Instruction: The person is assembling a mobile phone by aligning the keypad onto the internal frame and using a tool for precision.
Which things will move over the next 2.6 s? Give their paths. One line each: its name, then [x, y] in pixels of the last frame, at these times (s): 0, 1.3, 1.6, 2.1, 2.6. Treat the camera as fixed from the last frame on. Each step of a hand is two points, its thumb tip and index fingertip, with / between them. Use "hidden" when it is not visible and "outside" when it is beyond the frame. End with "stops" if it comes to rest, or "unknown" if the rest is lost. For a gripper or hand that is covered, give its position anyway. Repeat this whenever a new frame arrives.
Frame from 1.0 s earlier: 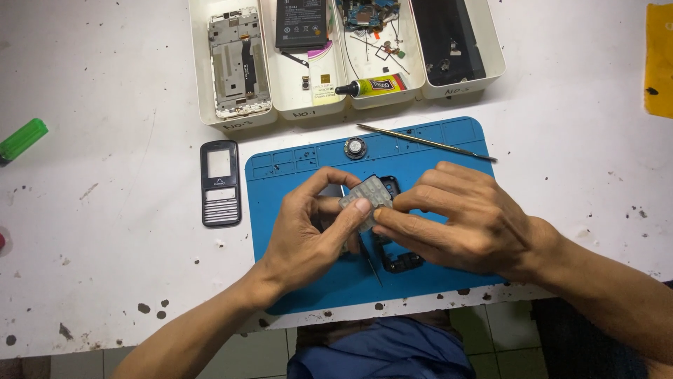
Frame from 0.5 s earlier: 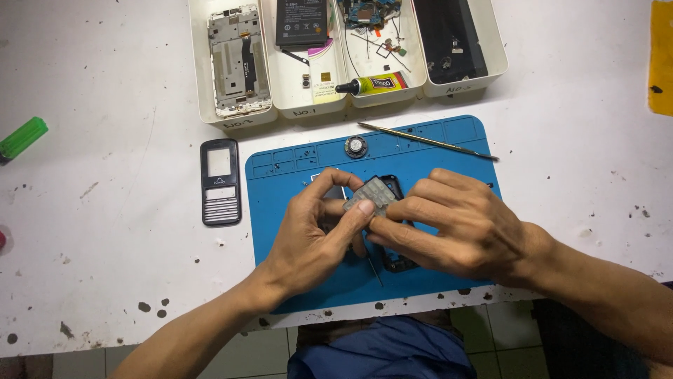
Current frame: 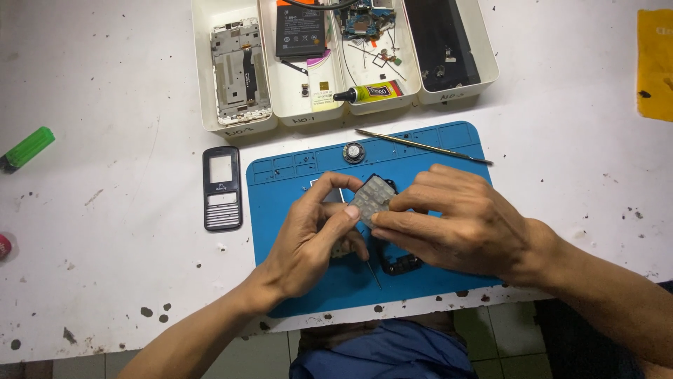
black phone keypad with gray rubber backing: [373, 200] [378, 203] [380, 216] [375, 214] [383, 208]
left hand: [354, 208]/[366, 198] [371, 209]/[369, 178] [372, 216]/[371, 194] [372, 219]/[373, 206] [372, 216]/[366, 185]
right hand: [375, 233]/[378, 216] [404, 198]/[399, 212] [403, 202]/[395, 220] [399, 212]/[401, 233] [404, 218]/[402, 222]

